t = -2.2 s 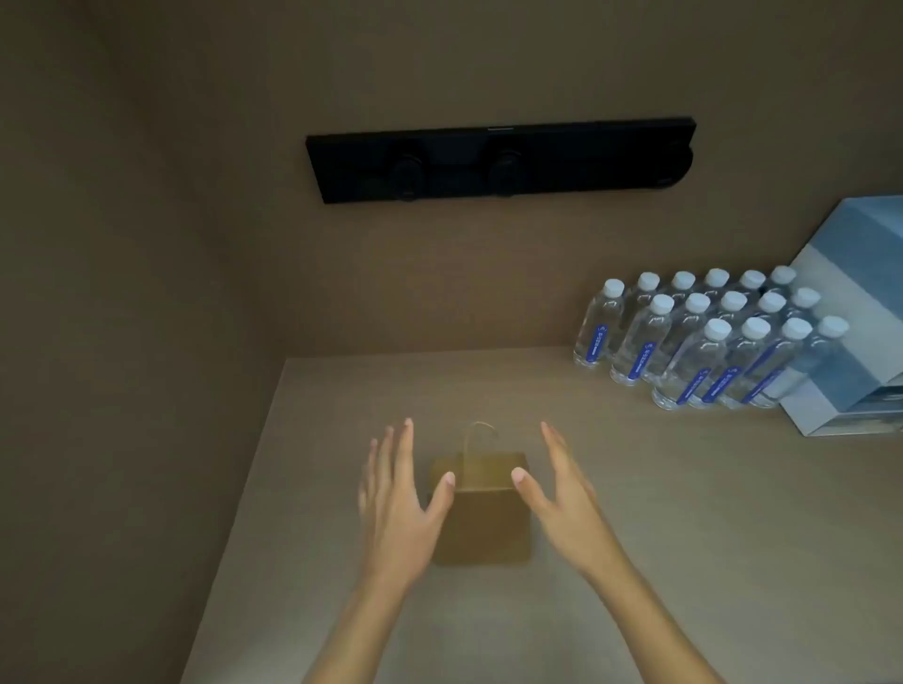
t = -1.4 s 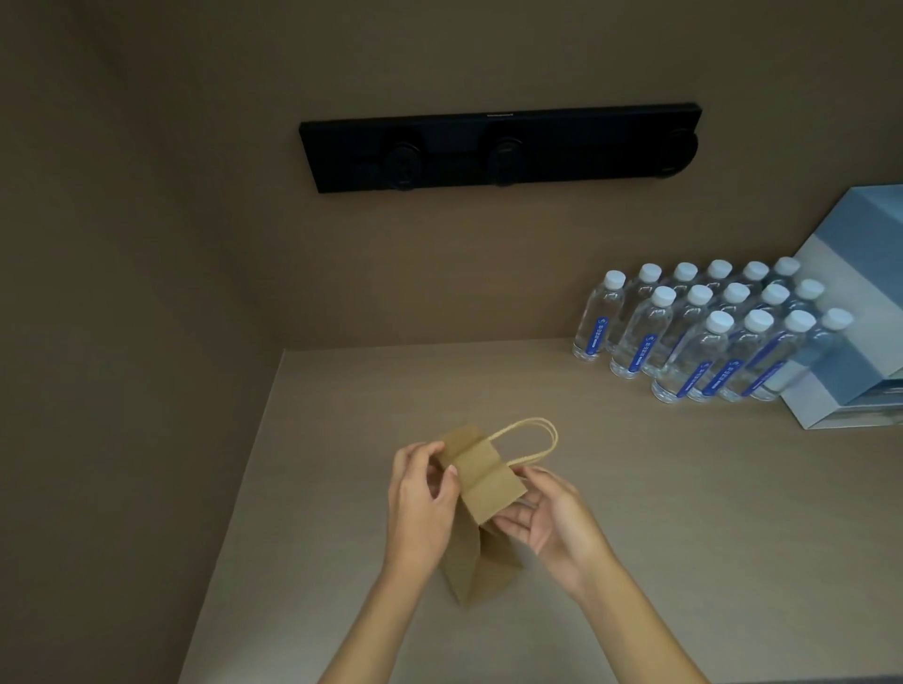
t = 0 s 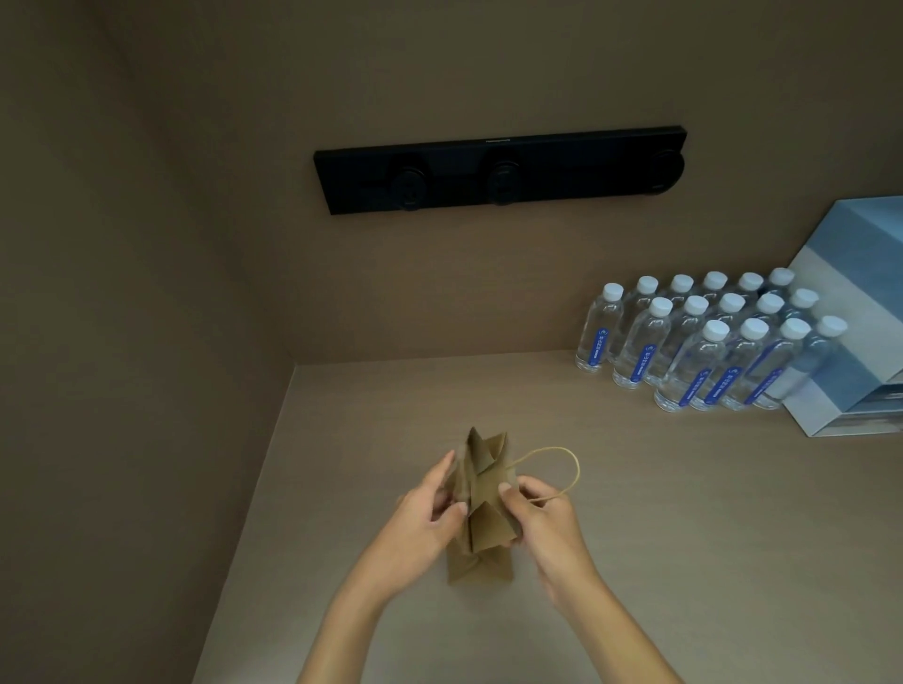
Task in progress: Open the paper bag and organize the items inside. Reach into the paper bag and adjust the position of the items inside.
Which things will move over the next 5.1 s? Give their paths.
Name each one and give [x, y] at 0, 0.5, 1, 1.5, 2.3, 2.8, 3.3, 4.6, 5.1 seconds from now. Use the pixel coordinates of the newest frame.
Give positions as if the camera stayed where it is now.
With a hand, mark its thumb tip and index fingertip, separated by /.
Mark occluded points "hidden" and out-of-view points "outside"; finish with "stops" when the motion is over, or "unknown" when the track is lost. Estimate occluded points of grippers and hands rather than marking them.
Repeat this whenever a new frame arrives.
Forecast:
brown paper bag: [481, 508] [482, 510] [480, 518] [479, 531] [477, 537] [481, 542] [484, 537] [496, 558] [484, 542]
left hand: [465, 505]/[457, 447] [447, 498]/[436, 520] [425, 522]/[418, 536] [398, 524]/[397, 529] [432, 476]/[414, 484] [443, 511]/[435, 518] [461, 517]/[437, 494] [433, 581]/[447, 495] [443, 577]/[439, 492]
right hand: [500, 486]/[489, 498] [500, 508]/[499, 517] [538, 511]/[530, 511] [559, 537]/[544, 533] [537, 605]/[527, 507] [517, 530]/[502, 517] [540, 539]/[528, 520] [586, 564]/[554, 511] [536, 536]/[517, 534]

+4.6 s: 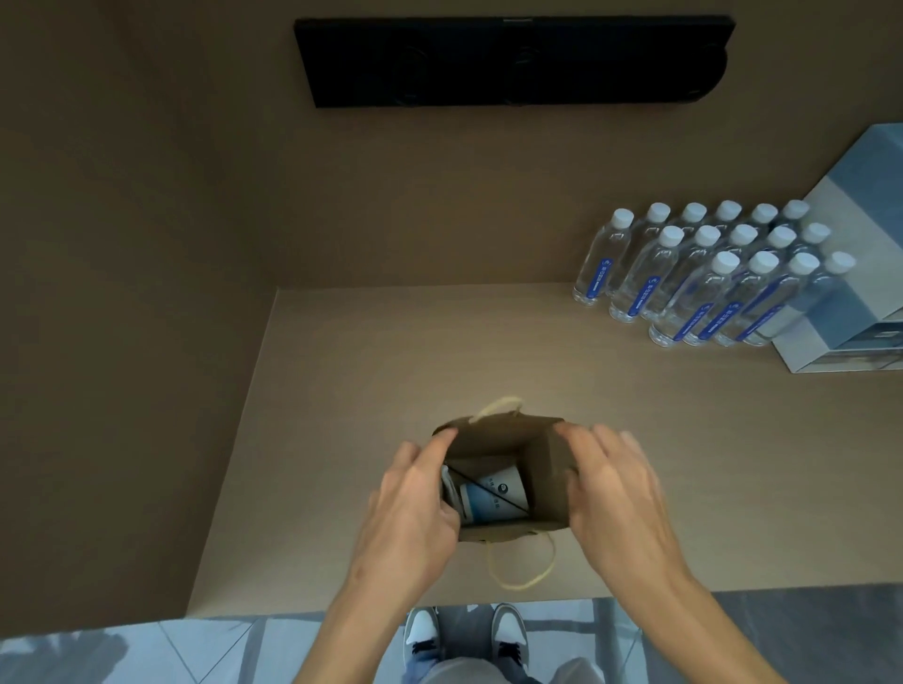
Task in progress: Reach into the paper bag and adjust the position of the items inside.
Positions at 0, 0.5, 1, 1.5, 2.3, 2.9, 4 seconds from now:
brown paper bag: [504, 477] [492, 462] [519, 471] [518, 471] [516, 464] [507, 448] [504, 444]
white and blue paper cup: [494, 496] [494, 496] [490, 494] [476, 490] [487, 496] [486, 462] [486, 462]
thin black straw: [490, 489] [490, 489] hidden hidden hidden [498, 443] hidden
left hand: [437, 498]/[452, 417] [447, 494]/[443, 414] [460, 501]/[459, 414] [457, 498]/[458, 412] [455, 489]/[458, 411] [460, 486]/[461, 403] [456, 480]/[461, 400]
right hand: [590, 483]/[561, 433] [540, 457]/[520, 455] [503, 487]/[501, 475] [484, 485]/[478, 469] [466, 473]/[459, 478] [533, 427]/[533, 432] [491, 473]/[484, 470]

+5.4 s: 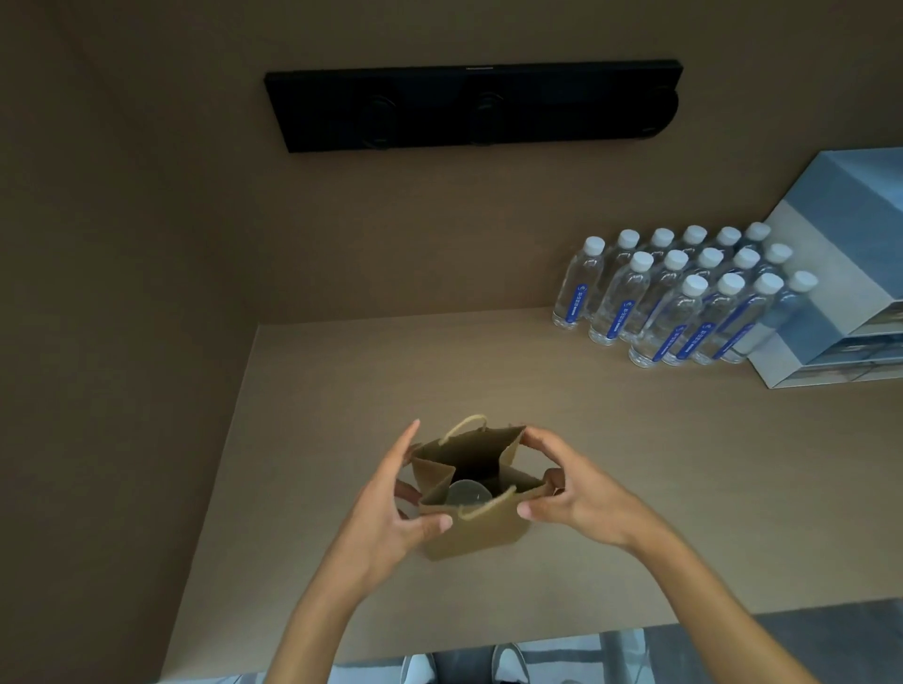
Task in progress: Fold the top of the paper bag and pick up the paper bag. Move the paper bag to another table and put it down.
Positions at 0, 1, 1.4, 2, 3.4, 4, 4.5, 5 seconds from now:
brown paper bag: [476, 494] [474, 507] [473, 514] [535, 522] outside outside outside outside
left hand: [460, 515]/[421, 417] [422, 475]/[437, 465] [445, 510]/[444, 484] [490, 485]/[497, 485] outside outside outside outside
right hand: [513, 509]/[508, 429] [502, 478]/[506, 466] [504, 504]/[505, 488] [574, 520]/[593, 539] outside outside outside outside

